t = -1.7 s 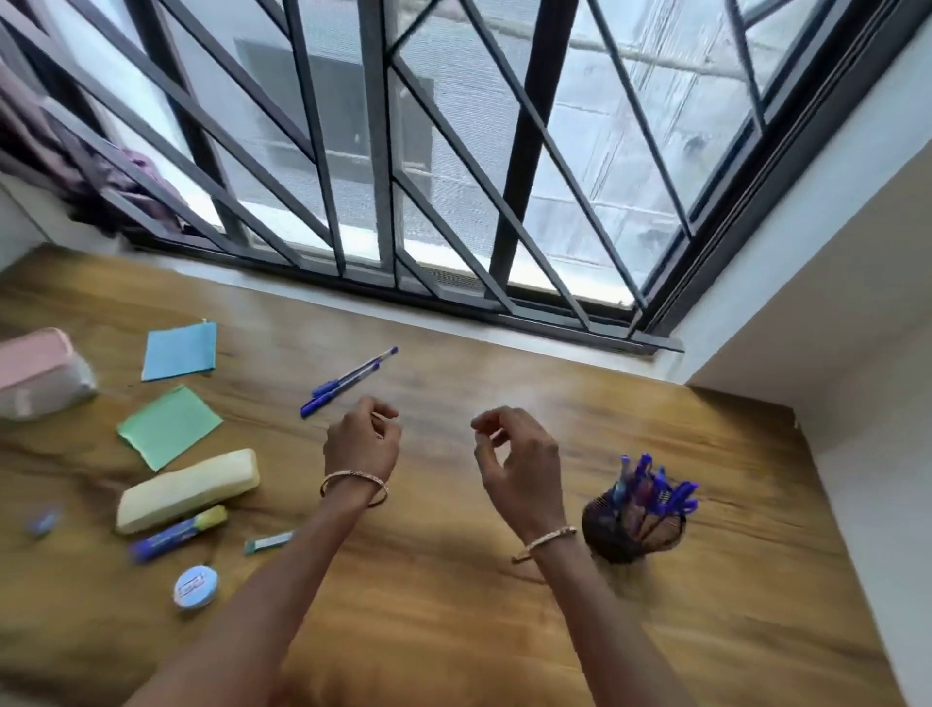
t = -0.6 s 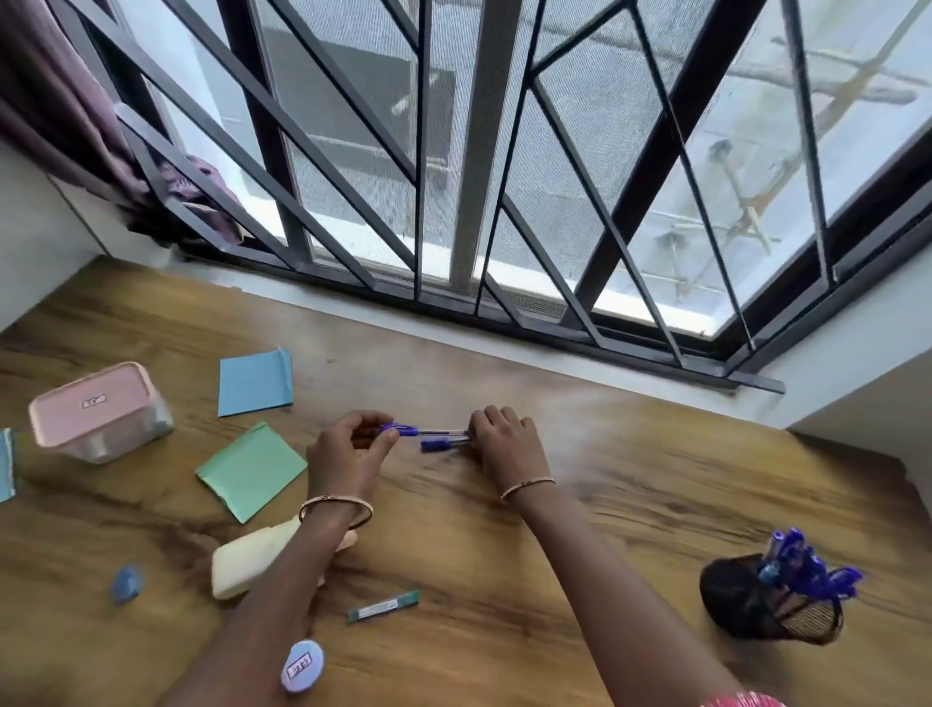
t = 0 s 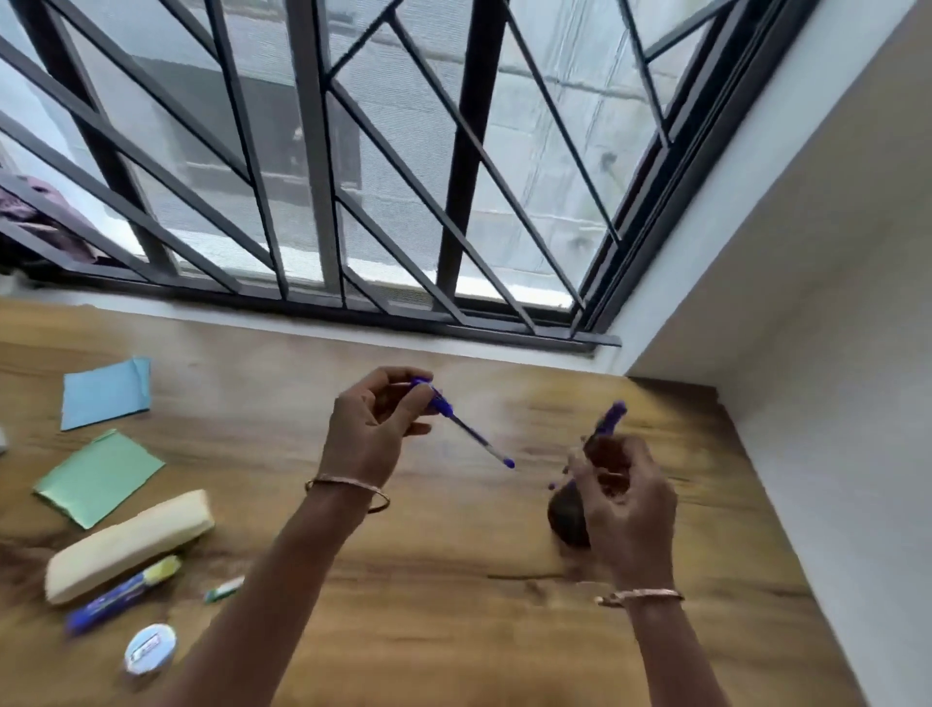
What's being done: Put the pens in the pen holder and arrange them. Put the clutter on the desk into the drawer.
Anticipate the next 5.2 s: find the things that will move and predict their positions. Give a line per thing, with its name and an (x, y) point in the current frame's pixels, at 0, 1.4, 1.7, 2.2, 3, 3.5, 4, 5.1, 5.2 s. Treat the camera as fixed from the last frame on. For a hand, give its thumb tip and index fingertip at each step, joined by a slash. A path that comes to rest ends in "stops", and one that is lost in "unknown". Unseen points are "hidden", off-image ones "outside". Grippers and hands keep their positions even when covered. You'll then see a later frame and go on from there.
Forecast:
black mesh pen holder: (574, 513) (598, 511) (650, 537) (750, 587) (735, 591) stops
wooden desk drawer: hidden hidden hidden hidden hidden (276, 689) (276, 689) outside outside
left hand: (432, 391)/(434, 380) (612, 564)/(590, 481) (665, 576)/(640, 509) (748, 627)/(729, 544) (450, 667)/(456, 656) outside outside outside outside
right hand: (580, 450)/(593, 448) (614, 555)/(637, 494) (660, 573)/(670, 528) (760, 631)/(767, 588) (523, 680)/(518, 674) outside outside outside outside

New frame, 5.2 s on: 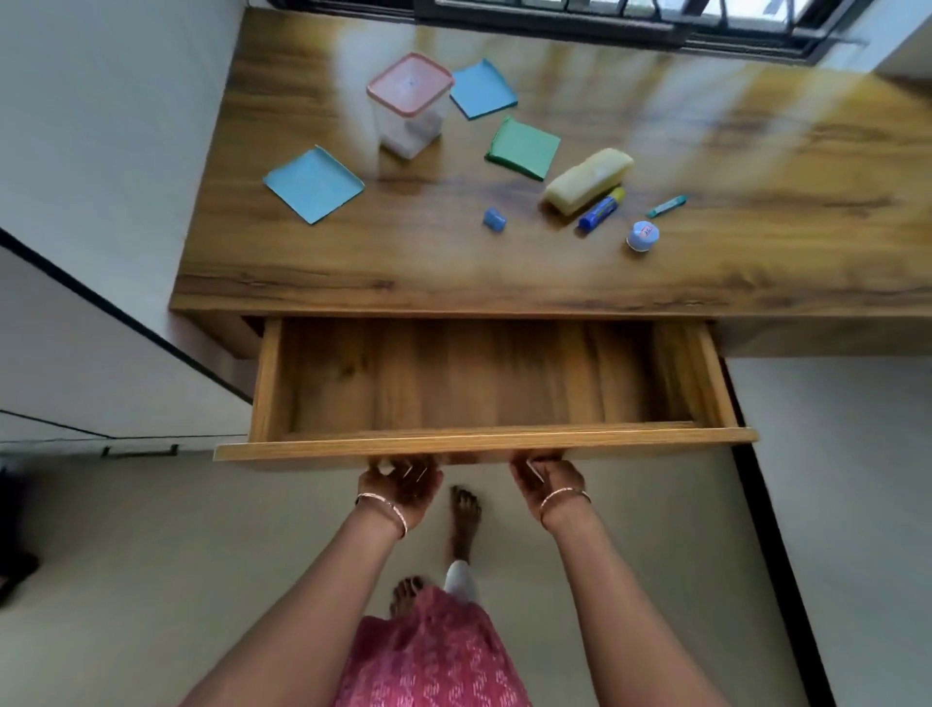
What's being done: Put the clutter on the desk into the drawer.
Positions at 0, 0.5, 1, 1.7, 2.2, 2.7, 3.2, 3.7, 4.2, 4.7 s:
wooden desk drawer: (488, 396) (486, 444) (471, 418) stops
clear container with pink lid: (409, 105) (409, 105) (409, 105) (409, 105) (410, 107) (491, 231) (576, 389) (622, 348) hidden hidden
left hand: (379, 454)/(406, 461) (477, 592)/(489, 602) (449, 396)/(460, 399) (419, 131)/(358, 105) (443, 109)/(379, 88) (511, 260)/(458, 197) (582, 417)/(544, 345) (614, 357)/(581, 344) (609, 355)/(613, 342) (609, 369)/(615, 370)
right hand: (525, 469)/(528, 453) (541, 569)/(535, 557) (581, 417)/(566, 413) (497, 126)/(485, 124) (446, 71)/(451, 90) (540, 209)/(547, 216) (625, 395)/(626, 392) (664, 358)/(661, 361) (650, 348)/(666, 330) (668, 367)/(658, 355)

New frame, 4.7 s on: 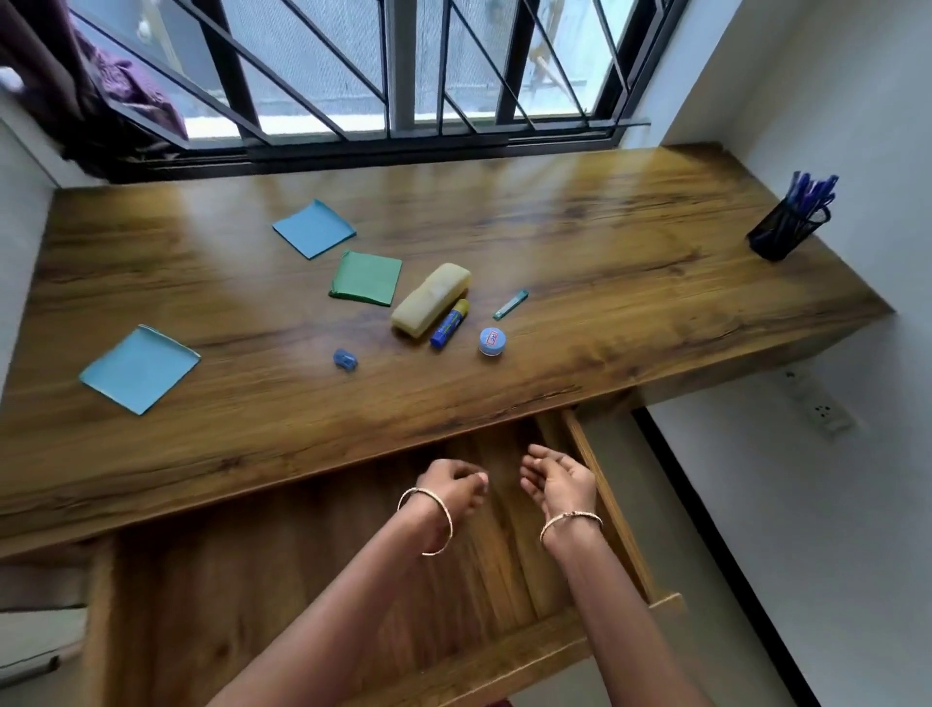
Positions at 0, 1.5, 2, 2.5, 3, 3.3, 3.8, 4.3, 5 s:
blue glue stick with yellow cap: (449, 324) (458, 460) (476, 453) (497, 439) (516, 430) (517, 437) (512, 442) (508, 427) (508, 427)
small round blue jar: (492, 343) (537, 485) (527, 456) (523, 432) (533, 427) stops
left hand: (484, 480)/(489, 482) (457, 465)/(443, 459) (490, 458)/(480, 445) (505, 444)/(489, 440) (499, 443)/(486, 446) (514, 453)/(506, 441) (516, 461)/(508, 442) (465, 484)/(475, 475) (393, 380)/(396, 367)
right hand: (538, 463)/(528, 452) (516, 495)/(541, 475) (526, 465)/(533, 450) (542, 445)/(534, 436) (522, 462)/(524, 443) (531, 467)/(531, 443) (512, 462)/(517, 457) (514, 437)/(512, 438) (528, 379)/(526, 373)

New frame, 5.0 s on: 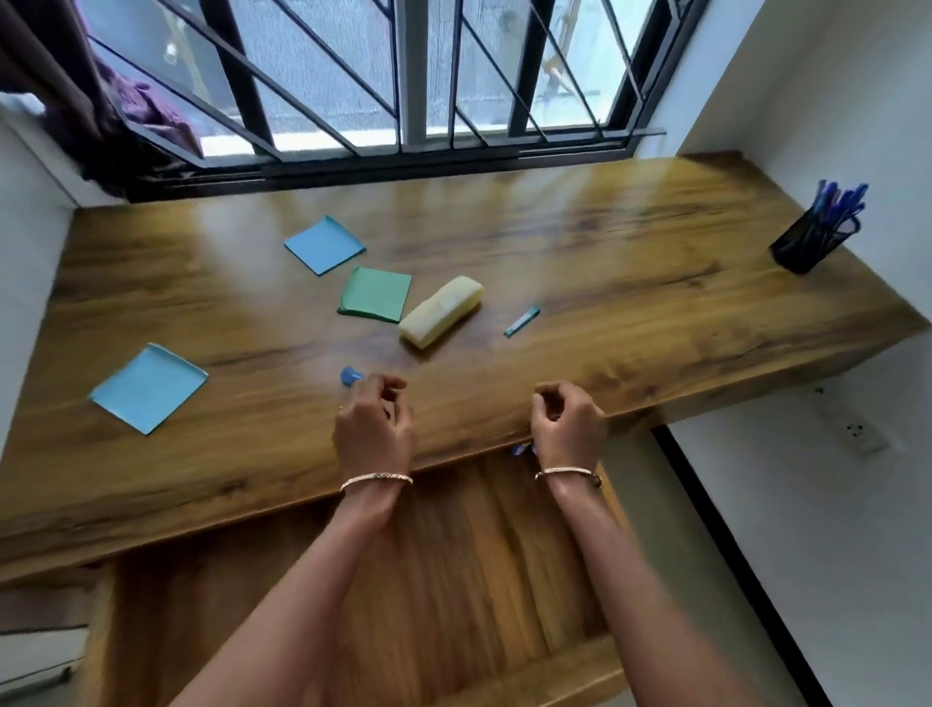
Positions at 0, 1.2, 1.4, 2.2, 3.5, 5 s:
small blue sharpener: (351, 376) (479, 488) (495, 490) (530, 482) hidden hidden
slim green pencil lead case: (521, 321) (552, 462) (553, 478) (555, 476) (547, 474) hidden
left hand: (400, 400)/(402, 386) (491, 501)/(476, 477) (504, 501)/(494, 481) (532, 485)/(535, 469) (446, 523)/(455, 514) (358, 333)/(351, 319)
right hand: (539, 398)/(537, 392) (556, 474)/(562, 474) (561, 499)/(559, 483) (549, 527)/(549, 519) (531, 475)/(532, 492) (473, 323)/(461, 279)

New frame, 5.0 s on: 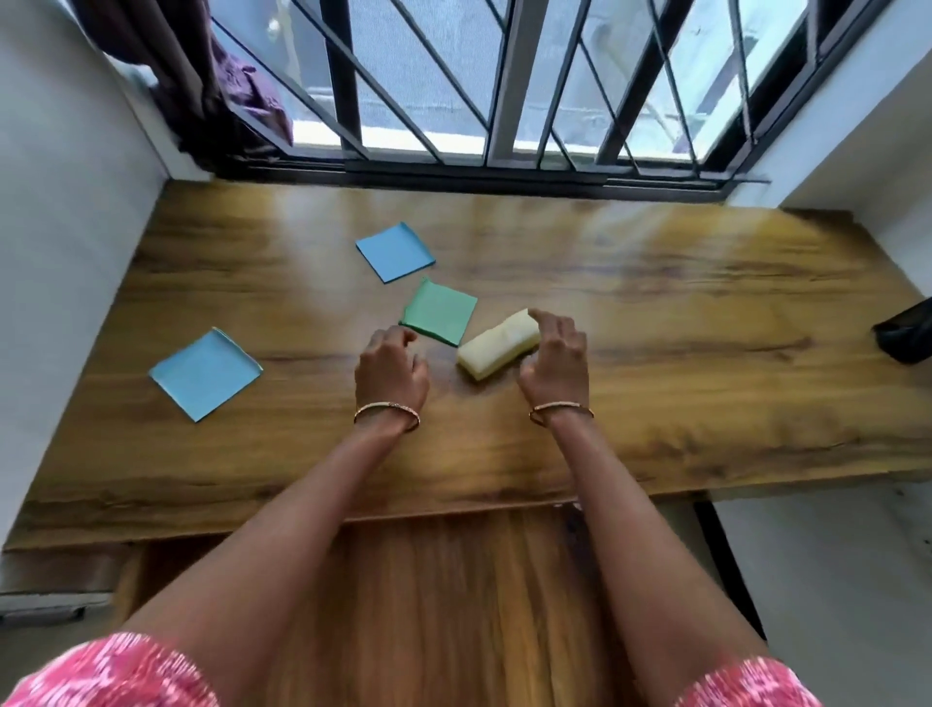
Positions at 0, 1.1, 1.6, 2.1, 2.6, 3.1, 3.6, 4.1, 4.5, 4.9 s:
pale yellow oblong case: (499, 344) (570, 523) (509, 539) (501, 525) (515, 507) (508, 501) stops
green sticky note pad: (438, 312) (432, 358) (420, 490) (407, 517) (411, 535) (444, 562) (553, 614) (581, 596) (584, 587) (584, 587)
left hand: (418, 355)/(413, 338) (417, 354)/(402, 354) (389, 490)/(365, 453) (379, 521)/(368, 492) (381, 531)/(378, 516) (411, 564)/(413, 547) (514, 625)/(512, 626) (542, 619)/(552, 619) (497, 593)/(506, 593) (309, 539)/(320, 539)
right hand: (538, 364)/(533, 315) (566, 588)/(584, 528) (496, 568)/(539, 544) (472, 557)/(525, 532) (489, 501)/(545, 502) (501, 565)/(486, 572) (584, 634)/(594, 629) (571, 647)/(589, 615) (561, 623)/(565, 598) (411, 557)/(402, 552)

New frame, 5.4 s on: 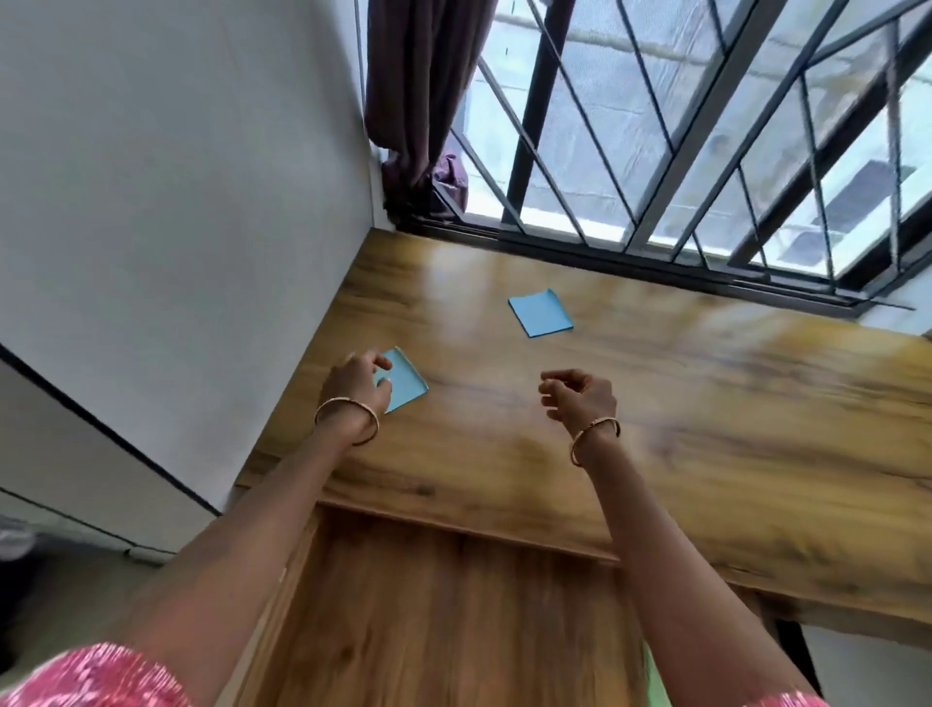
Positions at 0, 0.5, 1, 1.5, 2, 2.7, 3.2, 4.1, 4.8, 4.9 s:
wooden desk drawer: (481, 627) (481, 627) (481, 627) (481, 627) (481, 627) (481, 627) (481, 627) (481, 627) (481, 627) (514, 703)
blue sticky note pad: (398, 380) (392, 387) (428, 373) (485, 434) (500, 590) (646, 693) (679, 691) stops
blue sticky note pad: (540, 313) (540, 308) (540, 313) (558, 387) (550, 594) (653, 694) (685, 691) stops
left hand: (387, 383)/(388, 369) (398, 365)/(405, 351) (410, 349)/(410, 346) (458, 404)/(451, 407) (502, 538)/(501, 543) (626, 663)/(625, 681) (663, 690)/(651, 675) (655, 666)/(640, 685) outside outside
right hand: (548, 393)/(539, 385) (558, 321)/(579, 315) (549, 327)/(563, 327) (577, 416)/(592, 402) (583, 628)/(594, 615) outside outside outside outside outside

